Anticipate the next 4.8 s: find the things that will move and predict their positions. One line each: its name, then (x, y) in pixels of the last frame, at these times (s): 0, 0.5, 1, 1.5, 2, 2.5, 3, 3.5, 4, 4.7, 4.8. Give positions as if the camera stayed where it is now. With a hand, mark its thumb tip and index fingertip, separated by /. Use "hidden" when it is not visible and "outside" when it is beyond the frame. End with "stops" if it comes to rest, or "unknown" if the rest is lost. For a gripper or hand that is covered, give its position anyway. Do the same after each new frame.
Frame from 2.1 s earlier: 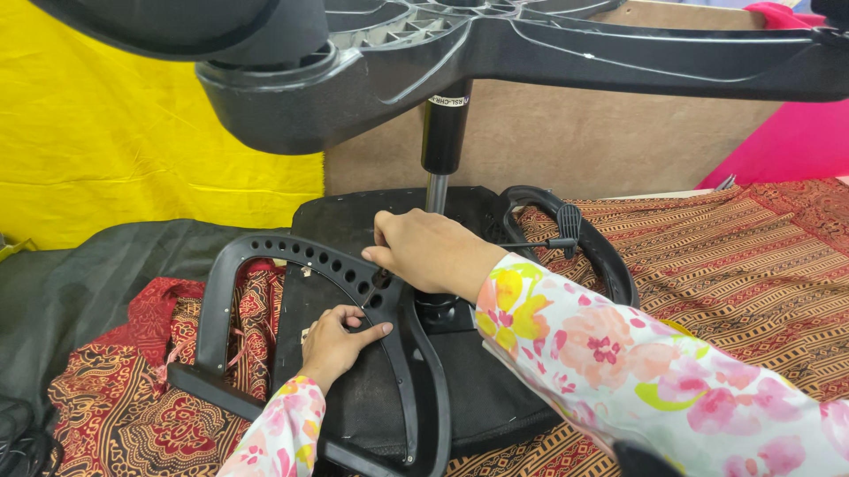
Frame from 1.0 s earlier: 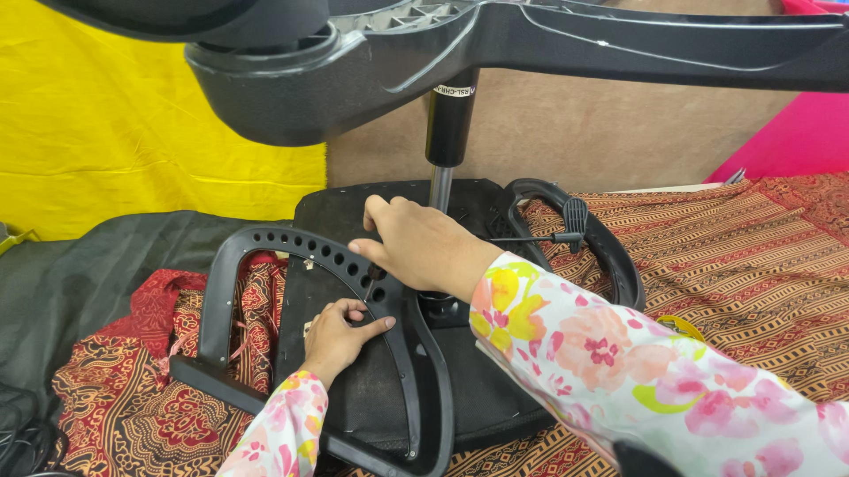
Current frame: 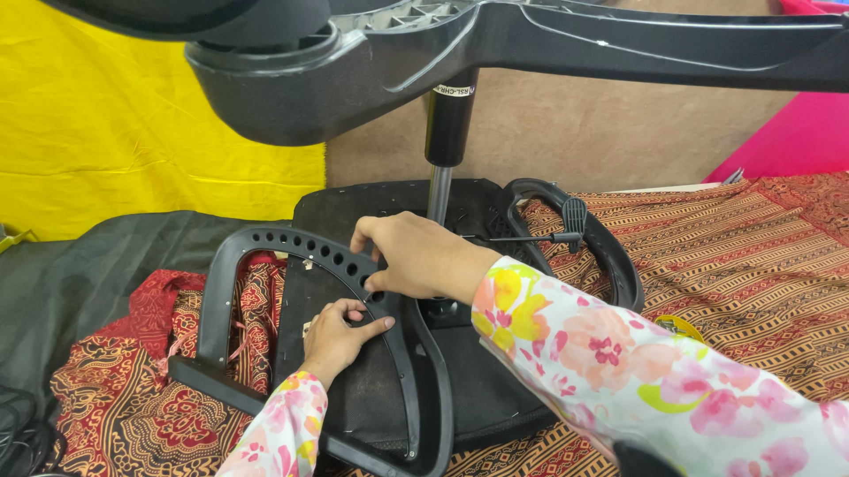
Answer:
right hand: (371, 286)/(363, 250) (394, 274)/(376, 248) (379, 274)/(368, 241) (368, 261)/(363, 242) (360, 250)/(371, 237) (361, 253)/(379, 231) (370, 261)/(372, 231) (385, 273)/(360, 246) (376, 262)/(368, 234) (386, 268)/(373, 243) (384, 268)/(369, 242)

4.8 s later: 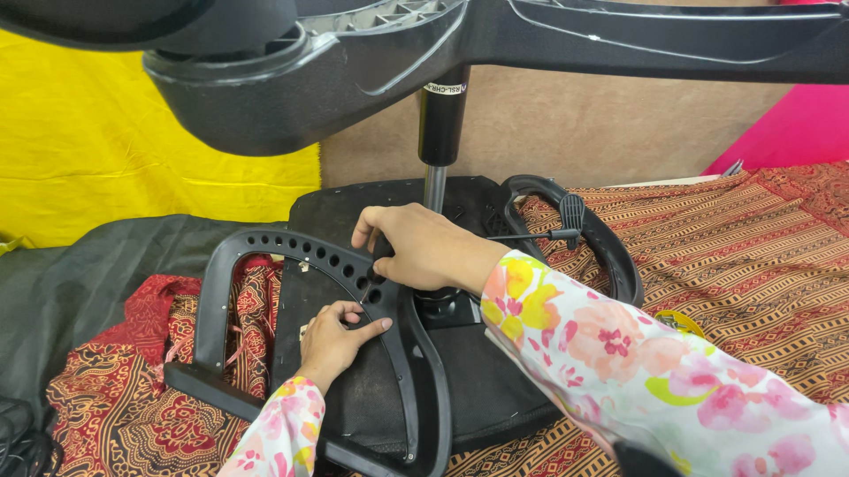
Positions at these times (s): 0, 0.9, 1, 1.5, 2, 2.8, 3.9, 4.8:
black-handled screwdriver: (378, 269) (380, 269) (379, 269) (380, 272) (378, 272) (378, 274) (378, 271) (397, 264)
right hand: (378, 270)/(362, 244) (374, 265)/(374, 247) (380, 274)/(367, 244) (372, 252)/(380, 246) (357, 276)/(365, 235) (363, 247)/(376, 236) (360, 270)/(368, 233) (405, 270)/(405, 243)

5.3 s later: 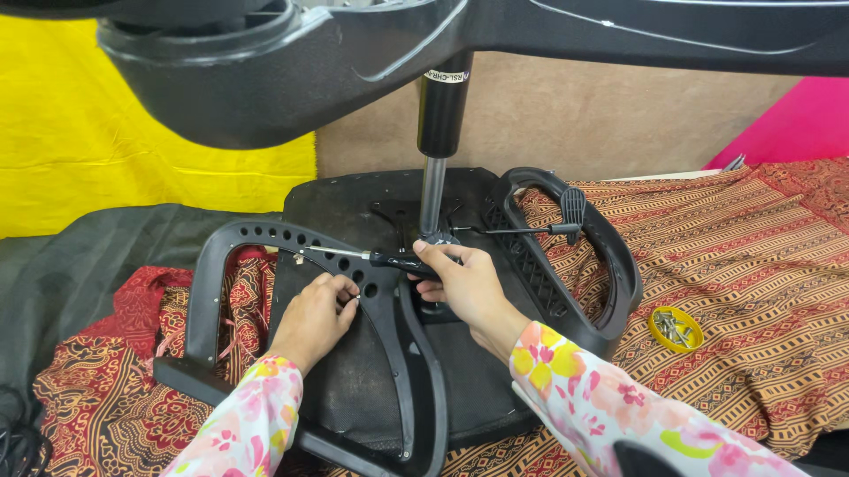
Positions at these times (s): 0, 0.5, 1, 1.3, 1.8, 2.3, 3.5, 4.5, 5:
black-handled screwdriver: (387, 261) (381, 261) (372, 274) (370, 275) (368, 283) (367, 285) (388, 246) (360, 259) (361, 259)
left hand: (354, 304)/(352, 294) (357, 300)/(353, 298) (356, 298)/(352, 295) (355, 294)/(348, 289) (354, 300)/(345, 307) (355, 300)/(351, 306) (372, 310)/(357, 313) stops
right hand: (420, 243)/(412, 264) (405, 257)/(403, 256) (402, 270)/(397, 274) (400, 271)/(395, 272) (396, 281)/(394, 280) (390, 286)/(392, 280) (384, 239)/(395, 205) (341, 240)/(355, 217) (339, 239)/(361, 220)

